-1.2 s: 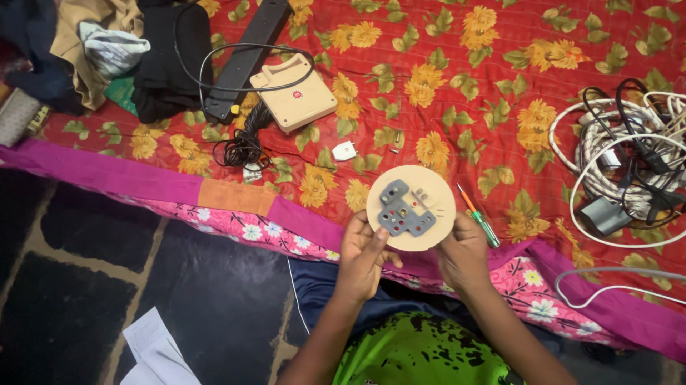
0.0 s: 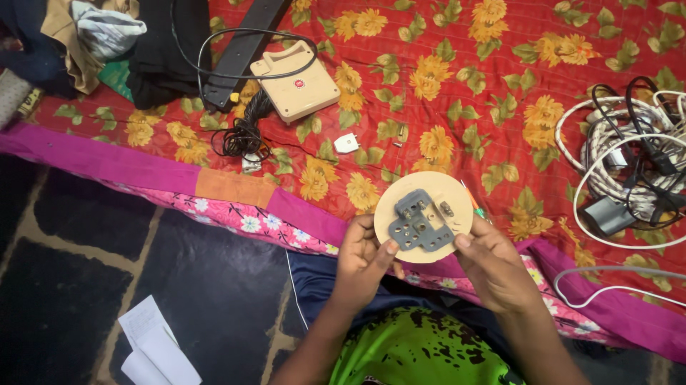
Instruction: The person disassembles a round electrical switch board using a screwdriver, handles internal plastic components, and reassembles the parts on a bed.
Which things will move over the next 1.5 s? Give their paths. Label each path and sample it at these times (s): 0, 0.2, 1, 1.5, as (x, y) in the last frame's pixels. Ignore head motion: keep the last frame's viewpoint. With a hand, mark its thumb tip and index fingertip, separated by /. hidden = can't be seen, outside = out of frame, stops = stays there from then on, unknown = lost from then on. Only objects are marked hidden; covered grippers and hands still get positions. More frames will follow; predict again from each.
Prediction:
round beige switch board with grey socket block: (423, 217) (421, 218) (430, 222) (432, 196)
left hand: (392, 242)/(388, 220) (388, 241)/(385, 221) (395, 246)/(391, 227) (386, 217)/(389, 197)
right hand: (460, 236)/(441, 209) (457, 240)/(439, 210) (457, 250)/(454, 211) (455, 221)/(454, 195)

